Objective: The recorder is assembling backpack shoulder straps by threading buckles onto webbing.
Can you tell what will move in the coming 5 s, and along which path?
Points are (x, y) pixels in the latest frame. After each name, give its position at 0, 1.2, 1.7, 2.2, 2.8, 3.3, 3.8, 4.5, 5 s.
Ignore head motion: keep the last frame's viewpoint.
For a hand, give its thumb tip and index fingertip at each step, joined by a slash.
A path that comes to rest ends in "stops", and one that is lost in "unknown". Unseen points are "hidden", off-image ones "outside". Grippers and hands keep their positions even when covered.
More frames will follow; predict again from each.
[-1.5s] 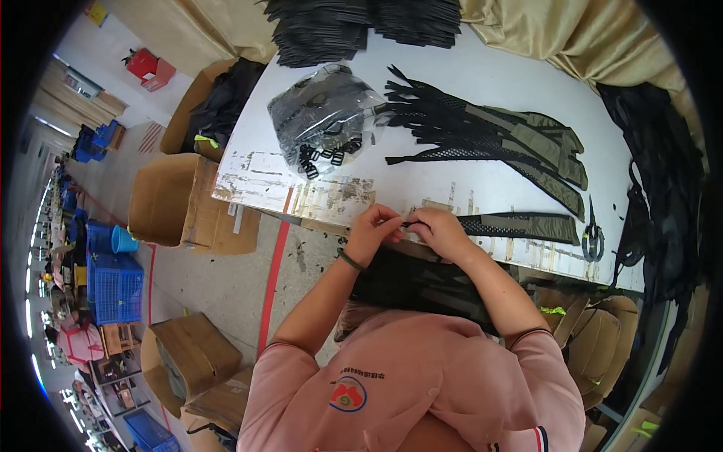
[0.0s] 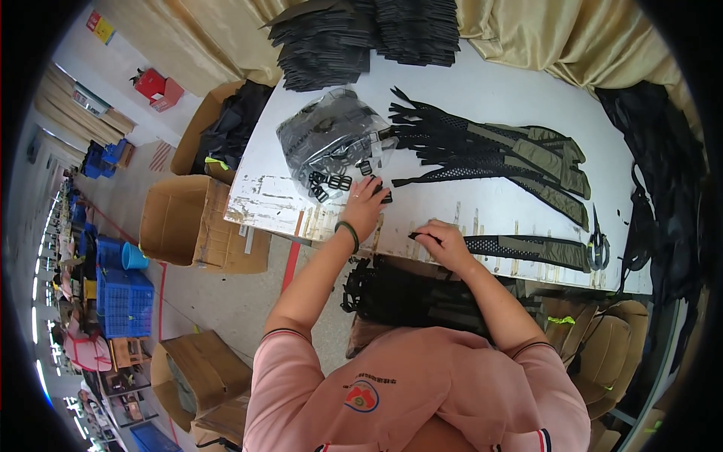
olive and black mesh shoulder strap: (503, 245) (518, 250) (518, 250) (519, 250) (515, 238) (525, 244) (529, 238) (487, 282) (469, 294)
black plastic buckle: (378, 186) (429, 236) (432, 236) (435, 245) (449, 235) (457, 249) (452, 249) hidden hidden
left hand: (380, 207)/(387, 191) (420, 229)/(424, 234) (424, 229)/(431, 234) (428, 230)/(433, 236) (443, 236)/(438, 235) (461, 260)/(458, 246) (454, 259)/(455, 258) (400, 287)/(400, 279) (413, 269)/(410, 265)
right hand: (421, 240)/(419, 236) (439, 242)/(434, 241) (440, 245)/(440, 238) (446, 250)/(443, 243) (445, 247)/(457, 241) (469, 238)/(470, 233) (463, 242)/(462, 242) (482, 238)/(486, 231) (530, 162)/(528, 150)

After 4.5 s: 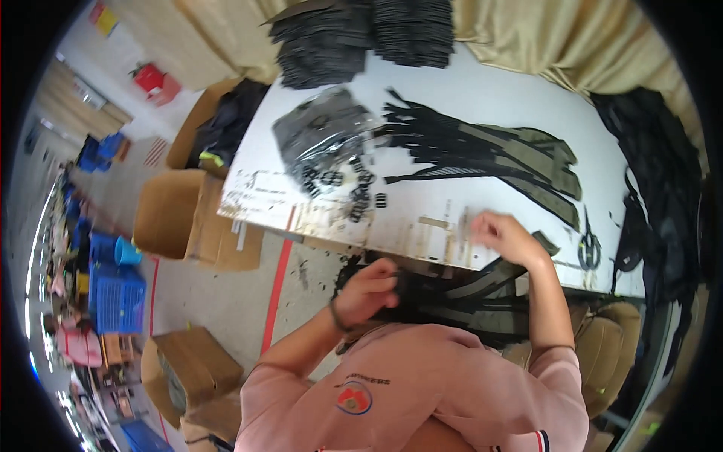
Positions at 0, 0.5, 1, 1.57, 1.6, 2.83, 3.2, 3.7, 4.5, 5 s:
olive and black mesh shoulder strap: (480, 282) (466, 294) stops
olive and black mesh shoulder strap: (483, 136) (498, 140) (473, 229) (500, 249) (499, 249) (510, 251) (511, 254) (513, 256) stops
black plastic buckle: (381, 200) (381, 200) (381, 200) (381, 200) (381, 200) (381, 200) (387, 199) (411, 212) (415, 228) (428, 238)
left hand: (394, 283)/(394, 275) (407, 266)/(404, 262) (432, 175)/(440, 181) (436, 221)/(431, 220) (439, 224)/(435, 223) (397, 218)/(392, 214) (396, 205)/(383, 193) (413, 214)/(414, 204) (410, 224)/(418, 221) (418, 225)/(426, 231)
right hand: (477, 237)/(481, 231) (526, 165)/(525, 154) (530, 262)/(520, 252) (488, 231)/(482, 207) (472, 232)/(464, 210) (444, 241)/(443, 237) (429, 243)/(428, 240) (431, 232)/(425, 232) (438, 237)/(433, 236) (442, 241)/(435, 240)

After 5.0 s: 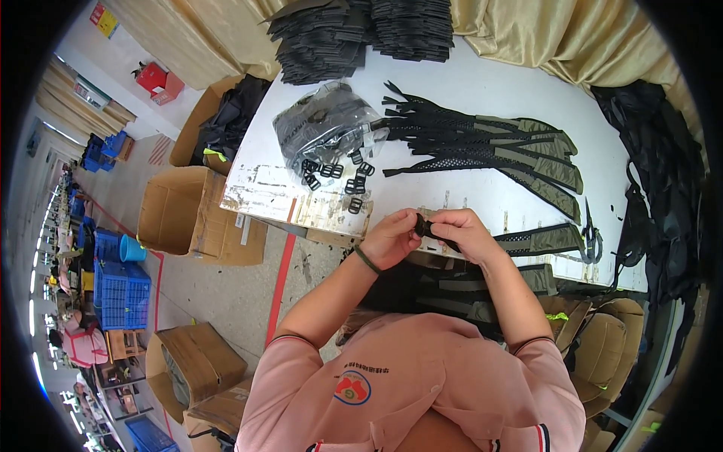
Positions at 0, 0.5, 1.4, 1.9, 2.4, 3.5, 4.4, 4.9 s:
olive and black mesh shoulder strap: (508, 243) (506, 238) (503, 240) (503, 233) (495, 230) (444, 279) (459, 282) (459, 282)
olive and black mesh shoulder strap: hidden hidden hidden hidden hidden hidden (507, 157) (493, 189)
black plastic buckle: (420, 226) (423, 229) (426, 236) (436, 227) hidden hidden hidden hidden
left hand: (411, 213)/(419, 219) (420, 217)/(422, 222) (422, 221)/(425, 224) (432, 217)/(427, 218) (441, 234)/(440, 228) (366, 269)/(359, 265) (436, 223)/(437, 224) (421, 215)/(419, 196)
right hand: (434, 229)/(427, 228) (436, 238)/(434, 233) (435, 239)/(434, 231) (444, 240)/(444, 232) (441, 235)/(456, 227) (475, 298)/(478, 297) (480, 163)/(481, 145) (459, 191)/(465, 186)

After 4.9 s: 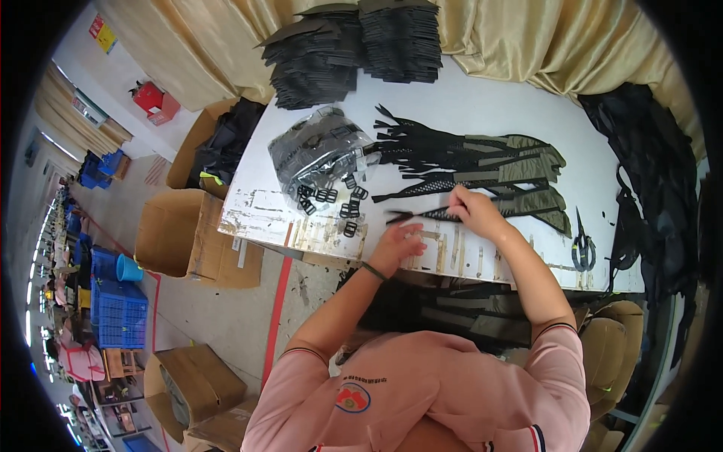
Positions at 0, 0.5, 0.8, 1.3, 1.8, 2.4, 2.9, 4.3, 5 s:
olive and black mesh shoulder strap: (486, 208) (485, 248) (489, 253) (495, 254) (500, 259) (499, 260) (500, 256) (499, 249) (444, 303)
black plastic buckle: (350, 228) (350, 228) (350, 228) (359, 228) (409, 248) (413, 247) (415, 243) (429, 246) hidden
left hand: (416, 236)/(414, 218) (397, 244)/(395, 241) (394, 245)/(390, 244) (368, 235)/(365, 230) (402, 245)/(409, 241) (406, 244)/(415, 237) (409, 240)/(412, 240) (428, 266)/(432, 261) (356, 289)/(352, 281)
right hand: (453, 212)/(459, 207) (446, 242)/(447, 233) (407, 253)/(407, 245) (412, 252)/(409, 248) (424, 251)/(419, 253) (422, 255)/(419, 250) (428, 249)/(424, 245) (437, 251)/(435, 247) (486, 192)/(478, 175)

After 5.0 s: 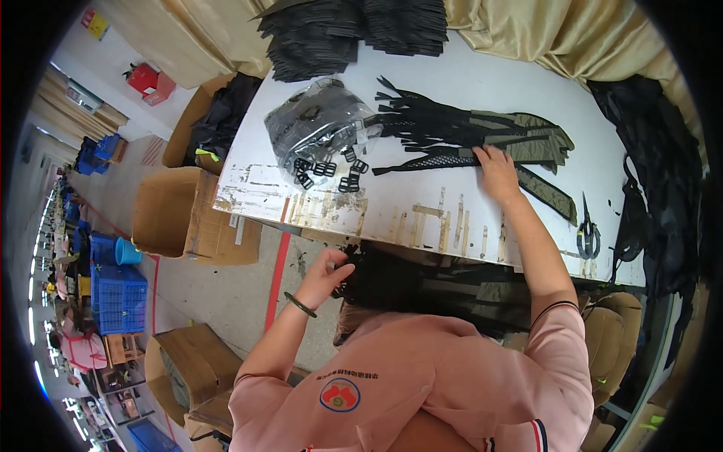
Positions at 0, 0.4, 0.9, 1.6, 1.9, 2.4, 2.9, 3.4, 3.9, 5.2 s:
olive and black mesh shoulder strap: (483, 155) (474, 192) (480, 212) (479, 217) (482, 218) (493, 219) (497, 224) (497, 226) (500, 225) (486, 212)
olive and black mesh shoulder strap: (488, 164) (486, 192) (491, 205) stops
black plastic buckle: hidden hidden (342, 186) (342, 186) (347, 187) (392, 212) (415, 234) (413, 239) (416, 240) (426, 226)
left hand: (353, 269)/(348, 260) (389, 207)/(385, 186) (396, 230)/(390, 223) (393, 227)/(390, 225) (353, 196)/(354, 183) (394, 215)/(394, 210) (411, 234)/(417, 223) (409, 235)/(418, 226) (412, 234)/(423, 227) (423, 217)/(421, 214)
right hand: (487, 169)/(479, 151) (486, 202)/(477, 187) (491, 231)/(489, 215) (403, 233)/(399, 225) (398, 228)/(397, 224) (423, 215)/(420, 217) (429, 236)/(426, 238) (424, 246)/(420, 242) (426, 244)/(424, 246) (430, 237)/(434, 221)

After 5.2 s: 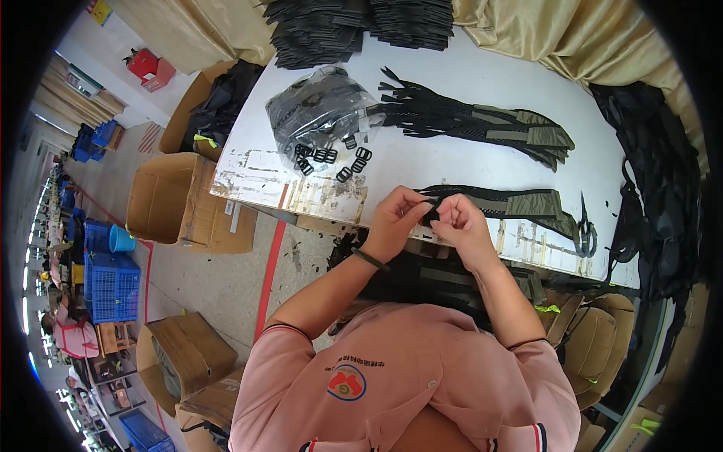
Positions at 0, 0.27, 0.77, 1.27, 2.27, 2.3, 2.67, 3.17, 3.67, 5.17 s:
olive and black mesh shoulder strap: (488, 205) (488, 204) (485, 203) (483, 203) (492, 248) (458, 275) (444, 274) (444, 274) hidden hidden
olive and black mesh shoulder strap: (494, 193) (494, 193) (494, 193) (494, 193) (494, 193) (494, 193) (499, 196) (494, 220) (482, 224) (490, 242)
left hand: (426, 206)/(423, 203) (423, 206)/(421, 202) (422, 212)/(422, 208) (428, 236)/(431, 219) (387, 248)/(383, 240) (376, 250)/(372, 244) (365, 242)/(353, 228) (408, 214)/(407, 211) (406, 211)/(404, 215) (359, 177)/(354, 178)
right hand: (432, 226)/(436, 211) (433, 225)/(435, 213) (430, 227)/(437, 234) (432, 224)/(438, 233) (464, 269)/(466, 265) (468, 287)/(470, 283) (458, 195)/(451, 185) (435, 211)/(434, 210) (430, 216)/(427, 198) (426, 211)/(425, 209)

